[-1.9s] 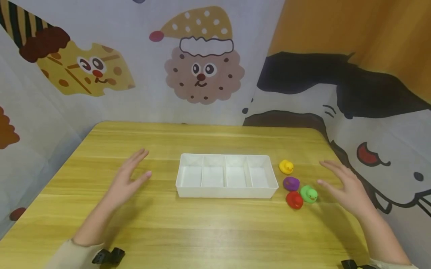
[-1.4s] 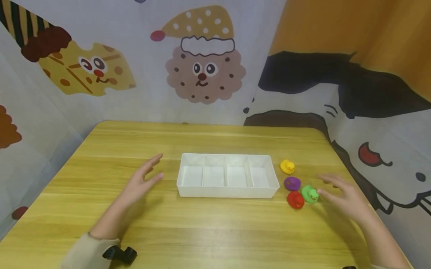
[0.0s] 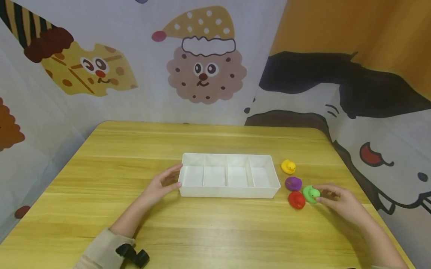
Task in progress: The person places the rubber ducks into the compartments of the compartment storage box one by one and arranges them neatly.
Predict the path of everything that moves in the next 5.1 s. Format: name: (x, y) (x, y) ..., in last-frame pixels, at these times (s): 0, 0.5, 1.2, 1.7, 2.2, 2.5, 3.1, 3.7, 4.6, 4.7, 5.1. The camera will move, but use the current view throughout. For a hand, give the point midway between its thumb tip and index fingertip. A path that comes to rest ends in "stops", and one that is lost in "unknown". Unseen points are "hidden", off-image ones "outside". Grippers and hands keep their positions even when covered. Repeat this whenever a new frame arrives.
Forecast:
green rubber duck: (311, 194) (312, 192) (306, 184) (285, 178) (262, 174) (246, 174) (217, 173) (198, 172) (193, 174) stops
right hand: (316, 194) (318, 191) (312, 184) (290, 178) (265, 174) (250, 173) (218, 172) (199, 171) (192, 173) stops

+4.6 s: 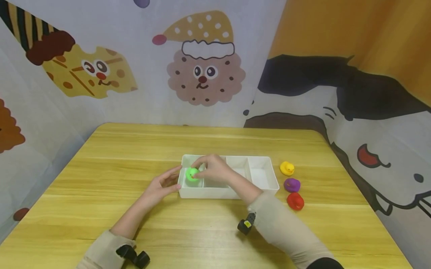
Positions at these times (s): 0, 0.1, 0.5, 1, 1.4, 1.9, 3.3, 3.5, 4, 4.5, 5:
right hand: (192, 174) (192, 175) (191, 177) (191, 178) (194, 170) (207, 170) (282, 186) (289, 191) (298, 199) stops

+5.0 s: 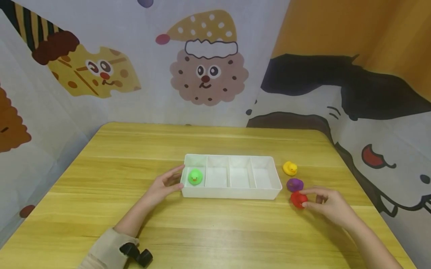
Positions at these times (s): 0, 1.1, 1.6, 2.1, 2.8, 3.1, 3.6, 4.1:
red rubber duck: (299, 200) (276, 183) (253, 177) (232, 174) (219, 173) (217, 174) stops
right hand: (303, 200) (280, 184) (256, 178) (234, 175) (219, 173) (217, 174) stops

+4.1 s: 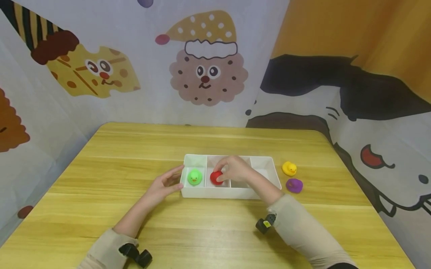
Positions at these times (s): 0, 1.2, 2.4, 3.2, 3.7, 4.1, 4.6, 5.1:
purple rubber duck: (294, 185) (294, 185) (294, 185) (294, 186) (295, 185) (296, 181) (290, 175) (277, 171)
right hand: (216, 177) (244, 170) (294, 178) (297, 183) (299, 183) (301, 181) (295, 175) (281, 170)

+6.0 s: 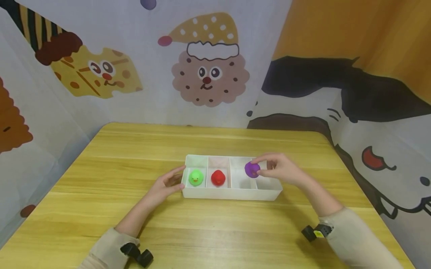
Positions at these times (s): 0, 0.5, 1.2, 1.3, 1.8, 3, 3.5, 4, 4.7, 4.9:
purple rubber duck: (253, 170) (245, 173) (242, 177) stops
right hand: (256, 170) (247, 173) (243, 177) (243, 178) (242, 180) (283, 160) (294, 161) (296, 165) stops

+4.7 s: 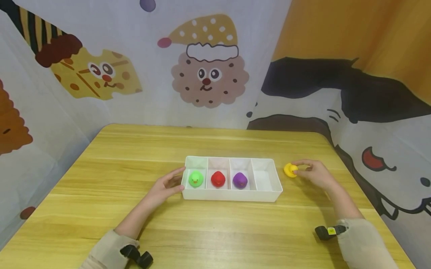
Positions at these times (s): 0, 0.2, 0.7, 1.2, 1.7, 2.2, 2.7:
yellow rubber duck: (290, 170) (291, 168) (291, 164) (284, 165) (274, 169) (265, 176) hidden
right hand: (295, 168) (295, 166) (295, 163) (288, 164) (278, 169) (268, 176) unknown

